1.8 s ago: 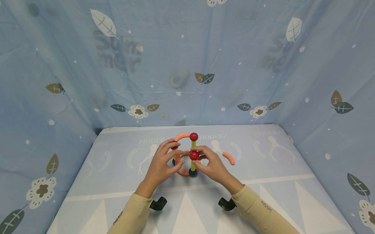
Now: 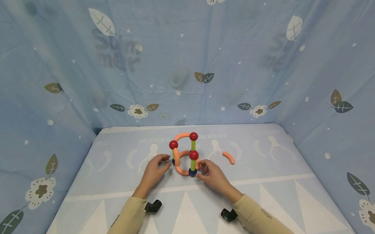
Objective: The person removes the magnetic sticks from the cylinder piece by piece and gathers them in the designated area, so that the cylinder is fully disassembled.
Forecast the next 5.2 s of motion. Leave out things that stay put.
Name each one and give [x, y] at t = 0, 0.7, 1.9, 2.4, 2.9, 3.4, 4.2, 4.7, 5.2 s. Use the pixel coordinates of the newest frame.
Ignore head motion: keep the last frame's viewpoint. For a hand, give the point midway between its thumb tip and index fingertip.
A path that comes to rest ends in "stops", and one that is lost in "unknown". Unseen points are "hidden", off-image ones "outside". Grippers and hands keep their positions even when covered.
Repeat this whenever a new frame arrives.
curved orange magnetic stick: [176, 156] [177, 156] [188, 161] stops
curved orange magnetic stick: [182, 135] [181, 135] [174, 143] stops
red magnetic ball: [173, 144] [173, 144] [177, 156] [179, 158] stops
left hand: [169, 161] [172, 161] [175, 172] [177, 175] [176, 174] [166, 163] [175, 156] [180, 158] [180, 159]
right hand: [195, 170] [195, 169] [199, 162] [199, 160] [201, 159] [204, 159] [192, 162] [185, 161] [184, 161]

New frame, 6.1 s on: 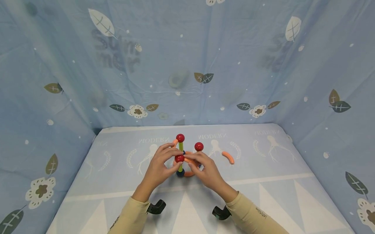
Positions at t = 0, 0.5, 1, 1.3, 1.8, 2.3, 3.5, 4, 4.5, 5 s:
curved orange magnetic stick: [189, 161] [191, 163] [202, 166] [211, 165] [229, 158] [239, 159] [239, 160] stops
left hand: [180, 159] [181, 159] [181, 159] [181, 159] [181, 159] [180, 159] [177, 155] [169, 155] [170, 164] [174, 167]
right hand: [184, 161] [187, 164] [198, 166] [207, 164] [225, 158] [235, 157] [233, 157] [220, 162] [208, 166] [199, 165]

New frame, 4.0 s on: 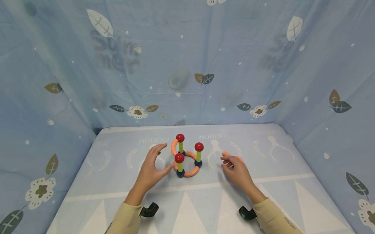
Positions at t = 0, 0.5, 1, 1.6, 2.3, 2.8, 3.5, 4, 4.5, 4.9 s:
curved orange magnetic stick: [173, 146] [173, 146] [173, 146] [173, 146] [175, 152] [175, 151] [175, 151] [175, 153] [176, 158] [176, 161]
red magnetic ball: [179, 158] [179, 158] [179, 158] [180, 158] [185, 159] [185, 159] [185, 159] [187, 159] [189, 160] [190, 161]
left hand: [169, 156] [170, 165] [174, 167] [176, 168] [178, 169] [172, 164] [174, 157] [174, 157] [171, 162] [170, 164]
right hand: [220, 163] [208, 167] [200, 166] [198, 162] [198, 158] [198, 161] [194, 169] [194, 167] [193, 163] [193, 163]

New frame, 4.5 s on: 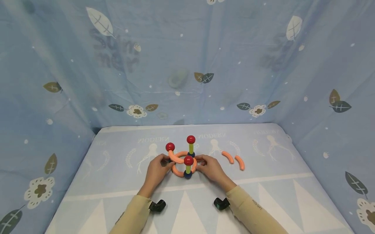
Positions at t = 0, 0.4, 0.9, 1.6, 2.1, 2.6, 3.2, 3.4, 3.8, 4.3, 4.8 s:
left hand: [171, 161] [169, 164] [169, 164] [157, 151] [167, 150] [181, 161] stops
right hand: [193, 163] [192, 162] [193, 162] [195, 159] [192, 158] [185, 162] stops

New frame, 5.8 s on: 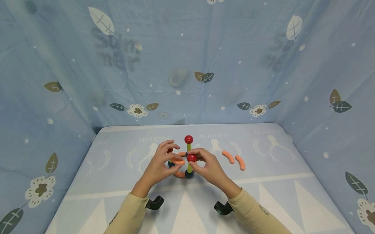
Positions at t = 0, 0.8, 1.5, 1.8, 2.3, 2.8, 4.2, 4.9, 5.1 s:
left hand: [180, 164] [179, 162] [180, 161] [179, 161] [178, 160] [174, 157] [166, 170] [185, 176] [186, 174]
right hand: [187, 159] [185, 156] [185, 156] [185, 156] [186, 156] [189, 157] [196, 163] stops

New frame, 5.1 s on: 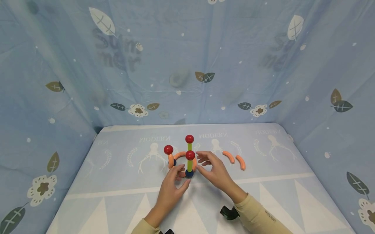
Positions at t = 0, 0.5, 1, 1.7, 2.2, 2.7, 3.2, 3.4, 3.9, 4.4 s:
red magnetic ball: [190, 155] [190, 155] [190, 154] [190, 154] [194, 151] [204, 149] [221, 136] stops
left hand: [186, 173] [189, 167] stops
right hand: [194, 160] [191, 157] [189, 155] [188, 155] [191, 152] [202, 148] [218, 136] [221, 136] stops

